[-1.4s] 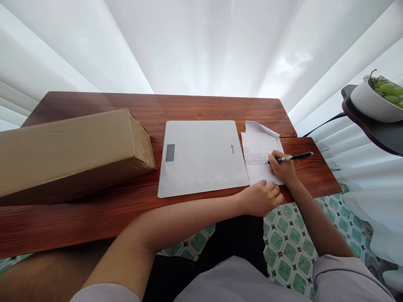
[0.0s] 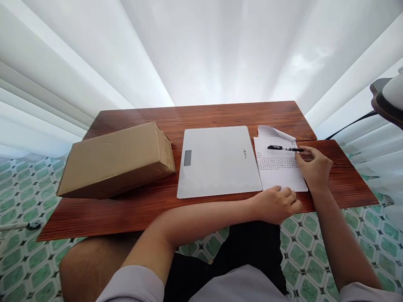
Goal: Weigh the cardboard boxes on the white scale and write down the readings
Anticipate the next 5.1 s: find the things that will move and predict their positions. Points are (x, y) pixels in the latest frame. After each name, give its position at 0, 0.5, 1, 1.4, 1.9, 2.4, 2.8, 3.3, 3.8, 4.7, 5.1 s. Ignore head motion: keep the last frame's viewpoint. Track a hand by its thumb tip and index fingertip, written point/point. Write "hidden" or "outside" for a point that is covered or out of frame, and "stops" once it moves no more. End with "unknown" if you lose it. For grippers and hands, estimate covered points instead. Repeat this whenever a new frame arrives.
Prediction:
brown cardboard box: (117, 160) (117, 160) (117, 160) (117, 160) (117, 160) (117, 160) (117, 160) (117, 160) (119, 162) (116, 163) (105, 155)
left hand: (290, 210)/(291, 205) (292, 211)/(292, 203) (270, 218)/(273, 209) (201, 192)/(211, 181) (145, 185)/(150, 173) (27, 177)/(17, 155) (31, 171)/(27, 152) (49, 173)/(48, 153) (78, 168)/(70, 155) (75, 168)/(73, 154) (52, 166)/(47, 149)
right hand: (297, 154)/(298, 147) (298, 154)/(295, 149) (303, 151)/(298, 153) (310, 149)/(302, 153) (279, 137)/(273, 143) (175, 136)/(172, 134) (170, 142)/(169, 140) (164, 149)/(165, 138) (158, 156)/(165, 138) (150, 162)/(152, 148) (147, 162)/(153, 145)

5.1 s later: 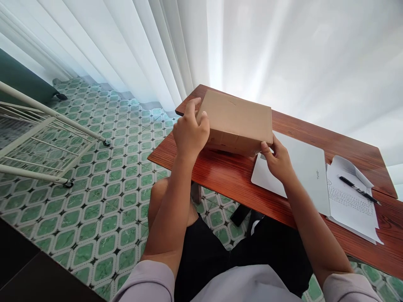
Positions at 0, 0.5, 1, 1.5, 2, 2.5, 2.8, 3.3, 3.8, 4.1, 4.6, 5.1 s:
brown cardboard box: (236, 122) (264, 118) (299, 130) (319, 144) (322, 157) (322, 160) stops
left hand: (202, 114)/(201, 101) (221, 110)/(226, 100) (253, 125)/(262, 113) (273, 140)/(286, 128) (282, 152)/(290, 141) (283, 156)/(289, 145) (281, 156)/(289, 146) (278, 155)/(286, 146) (273, 149)/(294, 148) outside outside (297, 295)/(280, 280)
right hand: (262, 142)/(259, 130) (299, 141)/(287, 141) (349, 155)/(325, 146) (372, 171)/(344, 161) (375, 184)/(349, 173) (374, 189)/(350, 176) (371, 190)/(348, 177) (368, 190)/(346, 178) outside/(399, 202) (318, 229)/(309, 239) (262, 206)/(268, 222) (260, 199)/(269, 212)

